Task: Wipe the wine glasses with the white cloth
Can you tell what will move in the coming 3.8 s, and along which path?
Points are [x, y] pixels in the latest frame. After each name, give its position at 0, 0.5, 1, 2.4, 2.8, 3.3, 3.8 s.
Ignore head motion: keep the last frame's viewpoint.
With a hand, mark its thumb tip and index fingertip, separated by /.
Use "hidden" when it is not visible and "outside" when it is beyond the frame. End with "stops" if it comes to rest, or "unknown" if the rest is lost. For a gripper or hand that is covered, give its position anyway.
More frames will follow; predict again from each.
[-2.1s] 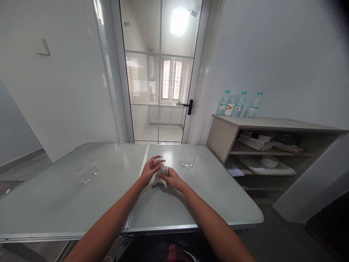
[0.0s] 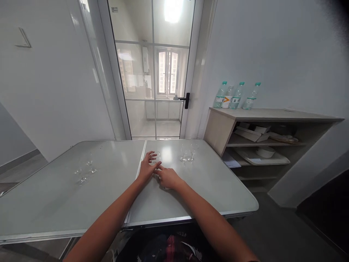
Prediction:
white cloth: [160, 182] [167, 183] [181, 178] [180, 180] [161, 176] [163, 179] [162, 183]
clear wine glass: [158, 162] [172, 157] [186, 158] [194, 160] stops
left hand: [161, 162]/[155, 153] [154, 156]/[153, 152] [156, 157]/[156, 160] [156, 159]/[156, 163] [161, 162]/[162, 162] [157, 159]/[156, 163] [112, 154]/[93, 153]
right hand: [162, 180]/[153, 173] [168, 177]/[168, 171] [179, 171]/[181, 169] [180, 170]/[181, 168] [163, 162]/[159, 161] [161, 169]/[161, 168] [160, 174]/[162, 172]

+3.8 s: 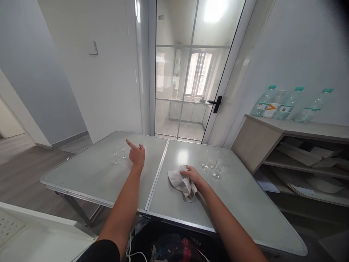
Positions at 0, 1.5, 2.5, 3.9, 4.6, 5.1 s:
white cloth: [182, 183] [179, 175] hidden [191, 165] stops
clear wine glass: [124, 152] [178, 159] [182, 160] [185, 162] [183, 164] [182, 167]
left hand: [140, 145]/[127, 141] [176, 155]/[174, 153] [182, 165]/[180, 156] [183, 167]/[182, 157] [183, 169]/[181, 159] [183, 162]/[182, 172]

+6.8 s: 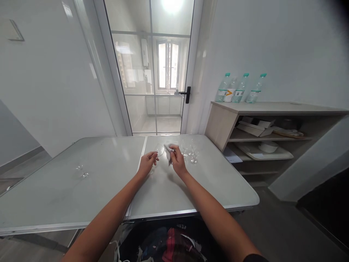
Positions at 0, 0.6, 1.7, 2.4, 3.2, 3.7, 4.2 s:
white cloth: [168, 154] [165, 155] [166, 152] [163, 160] [159, 164] [160, 166] hidden
clear wine glass: [160, 152] [163, 158] [161, 153] [163, 163] [159, 153] stops
left hand: [158, 154]/[159, 154] [162, 165]/[164, 162] [159, 155]/[157, 161] [164, 167]/[162, 169] [161, 160]/[155, 158] [156, 153]/[158, 149] [155, 154]/[157, 149]
right hand: [171, 153]/[168, 149] [165, 158]/[162, 158] [163, 155]/[165, 145] [166, 154]/[164, 160] [161, 157]/[158, 157] [159, 161]/[158, 163] unknown

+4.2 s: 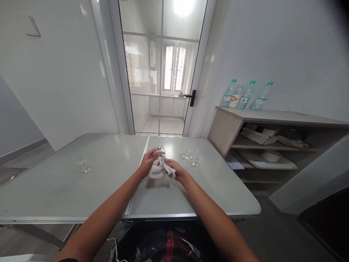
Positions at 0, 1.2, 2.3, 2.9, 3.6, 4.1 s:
white cloth: hidden [163, 166] [159, 173] [173, 179] [165, 164] [164, 163]
clear wine glass: [160, 154] [162, 155] [160, 156] [185, 157] stops
left hand: [158, 154]/[160, 149] [163, 161]/[161, 149] [162, 158]/[157, 148] [162, 158]/[157, 150] [160, 156]/[159, 155] [164, 162]/[165, 159]

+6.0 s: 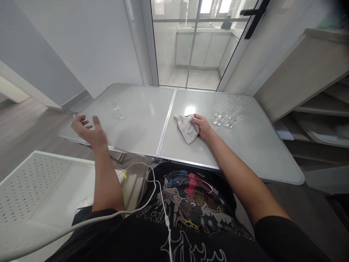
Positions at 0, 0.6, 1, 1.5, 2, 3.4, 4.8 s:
white cloth: [187, 127] [188, 126] [188, 125] [188, 122] [185, 119] hidden [191, 128]
clear wine glass: [119, 112] [116, 114] [134, 105] [181, 120] [178, 123] [186, 124] [184, 128]
left hand: [95, 120]/[85, 119] [125, 117]/[110, 109] [144, 106]/[136, 98] [180, 125]/[180, 114] [180, 129]/[178, 116] [181, 128]/[181, 124] [180, 128]/[178, 129]

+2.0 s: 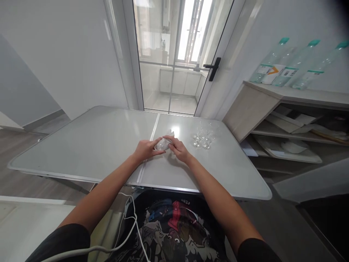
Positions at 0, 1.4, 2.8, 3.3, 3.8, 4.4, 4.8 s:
white cloth: [166, 142] hidden [173, 150] [171, 141] [173, 146] [170, 144] [172, 146]
clear wine glass: [161, 145] [169, 146] [167, 149] [166, 140] [168, 146] [169, 149] [167, 146]
left hand: [163, 151]/[161, 138] [164, 150]/[164, 146] [163, 151]/[161, 152] [161, 144]/[159, 145] [164, 149]/[161, 149] [166, 151]/[161, 157] [165, 149]/[162, 151]

